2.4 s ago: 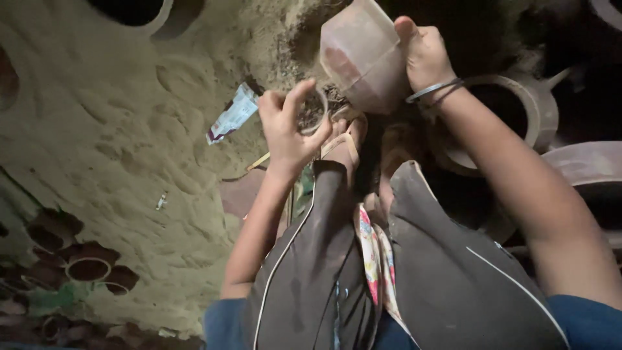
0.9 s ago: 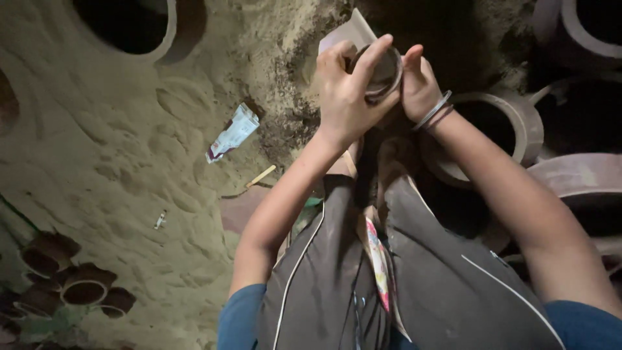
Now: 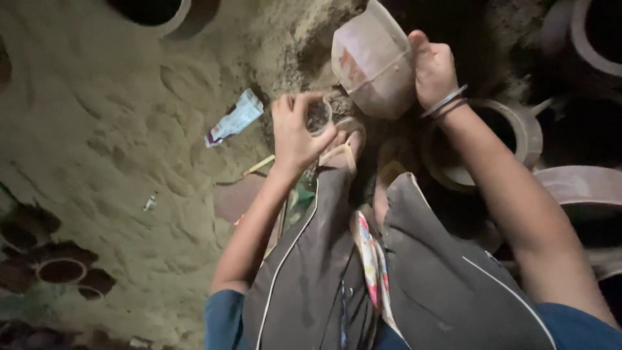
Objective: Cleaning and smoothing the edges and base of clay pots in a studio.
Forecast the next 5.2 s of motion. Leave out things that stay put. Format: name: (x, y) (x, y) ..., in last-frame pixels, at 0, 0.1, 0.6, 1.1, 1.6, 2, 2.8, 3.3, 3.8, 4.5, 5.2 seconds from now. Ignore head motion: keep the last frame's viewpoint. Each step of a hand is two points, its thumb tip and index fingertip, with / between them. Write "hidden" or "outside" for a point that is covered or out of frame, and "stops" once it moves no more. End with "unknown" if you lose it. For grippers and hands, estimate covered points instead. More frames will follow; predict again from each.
wide-rimmed clay pot: (374, 60) (373, 64) (375, 60) (379, 57) (386, 58) (388, 57) (377, 45) (372, 73) (369, 66) (375, 74) (360, 66)
small ring-shaped scraper: (315, 115) (331, 103) (299, 103) (360, 79) (391, 37) (376, 39) (408, 61) (298, 41) (310, 79) (363, 25) (365, 97)
left hand: (335, 124)/(324, 91) (344, 116)/(329, 76) (309, 112)/(303, 87) (376, 91)/(363, 45) (405, 52)/(385, 6) (391, 52)/(370, 7) (418, 77)/(414, 39) (311, 38)/(300, 14) (323, 82)/(311, 53) (367, 27)/(370, 1) (383, 99)/(366, 55)
right hand: (414, 40)/(417, 76) (398, 48)/(404, 73) (402, 44)/(403, 69) (429, 30)/(414, 74) (426, 30)/(405, 59) (430, 33)/(420, 68) (432, 24)/(418, 56) (401, 42)/(386, 59) (417, 47)/(383, 44) (400, 40)/(380, 46) (408, 41)/(382, 44)

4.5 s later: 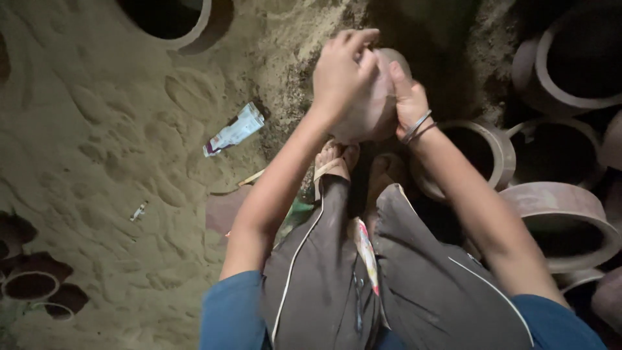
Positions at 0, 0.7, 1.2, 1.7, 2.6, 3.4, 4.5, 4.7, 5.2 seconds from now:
wide-rimmed clay pot: (371, 97) (359, 89) (355, 94) (359, 87) (361, 92) (367, 83) (370, 92) (368, 82) (372, 94)
small ring-shaped scraper: (363, 53) (366, 116) (359, 43) (355, 119) (358, 130) (376, 49) (343, 144) (336, 128) (362, 130)
left hand: (367, 56)/(370, 35) (381, 118)/(369, 79) (377, 52)/(351, 23) (373, 118)/(359, 90) (378, 130)/(364, 103) (391, 57)/(369, 30) (359, 146)/(353, 126) (353, 127)/(332, 107) (372, 136)/(385, 108)
right hand: (395, 68)/(376, 73) (401, 70)/(378, 71) (384, 65)/(371, 71) (405, 44)/(362, 55) (403, 59)/(375, 64) (390, 64)/(379, 72) (416, 60)/(386, 64) (408, 94)/(383, 82) (416, 61)/(385, 73)

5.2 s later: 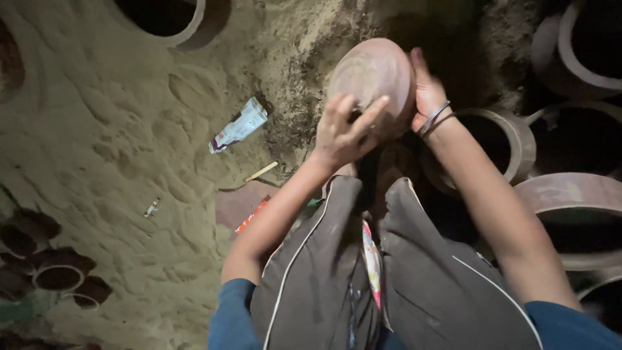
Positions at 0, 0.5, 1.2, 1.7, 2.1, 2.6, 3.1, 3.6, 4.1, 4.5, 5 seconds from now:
wide-rimmed clay pot: (373, 86) (368, 94) (374, 76) (379, 77) (376, 82) (360, 84) (367, 81) (362, 95) (362, 77) (357, 92) (507, 41)
small ring-shaped scraper: (362, 124) (349, 118) (333, 109) (346, 117) (401, 77) (390, 94) (381, 110) (358, 31) (355, 121) (337, 32) hidden
left hand: (372, 130)/(384, 101) (365, 48)/(364, 30) (336, 103)/(330, 75) (347, 115)/(339, 84) (402, 96)/(418, 72) (318, 58)/(320, 47) (395, 109)/(385, 82) (379, 31)/(357, 18) (371, 123)/(359, 95) (354, 30)/(338, 19) (328, 8)/outside
right hand: (418, 49)/(387, 63) (400, 55)/(385, 68) (416, 33)/(382, 43) (425, 36)/(393, 51) (415, 41)/(394, 56) (393, 55)/(384, 69) (414, 53)/(391, 58) (390, 65)/(380, 73) (404, 48)/(383, 55) (378, 66)/(367, 71) (480, 106)/(482, 104)

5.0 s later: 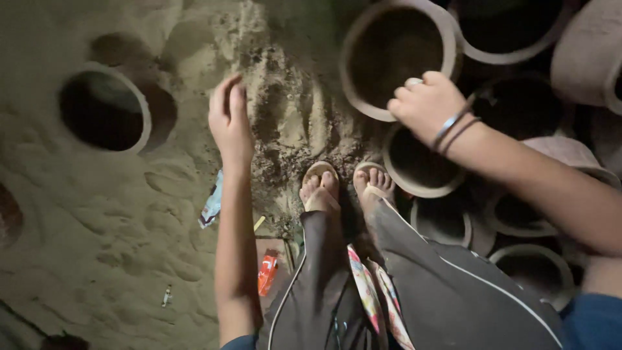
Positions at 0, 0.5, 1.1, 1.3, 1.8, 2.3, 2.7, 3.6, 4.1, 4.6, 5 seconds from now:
small ring-shaped scraper: hidden hidden (261, 186) (243, 196) hidden hidden hidden hidden hidden hidden (284, 142)
wide-rimmed clay pot: hidden hidden (289, 144) (290, 148) (292, 138) (290, 132) (285, 142) (287, 150) (293, 139) (286, 133) (301, 127)
left hand: (240, 88)/(239, 74) (270, 28)/(272, 62) (255, 180)/(268, 171) (231, 192)/(232, 173) (261, 160)/(247, 148) (340, 129)/(337, 119) (251, 126)/(251, 114) (323, 121)/(318, 119) (248, 134)/(248, 117) (347, 128)/(345, 116) (291, 142)/(254, 119)
right hand: (404, 117)/(403, 115) (411, 124)/(409, 107) (326, 182)/(312, 156) (330, 233)/(311, 211) (291, 175)/(292, 164) (295, 182)/(305, 168) (328, 170)/(322, 166) (329, 172)/(335, 171) (312, 176)/(319, 172) (304, 172)/(303, 157) (328, 99)/(313, 122)

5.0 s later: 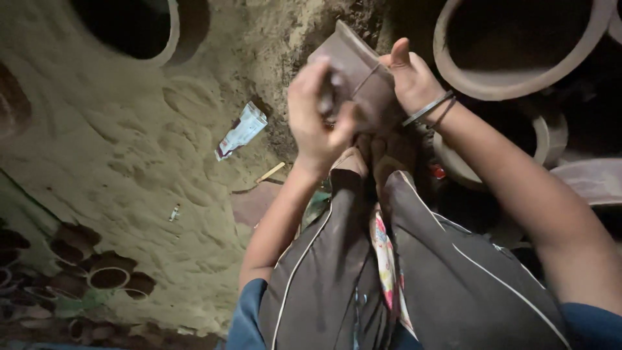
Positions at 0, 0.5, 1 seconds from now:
small ring-shaped scraper: (336, 97) (365, 76) (311, 123)
left hand: (345, 98)/(307, 59) (388, 92)/(370, 43) (335, 135)/(312, 96)
right hand: (402, 48)/(366, 71) (399, 46)/(375, 80) (373, 47)/(392, 78)

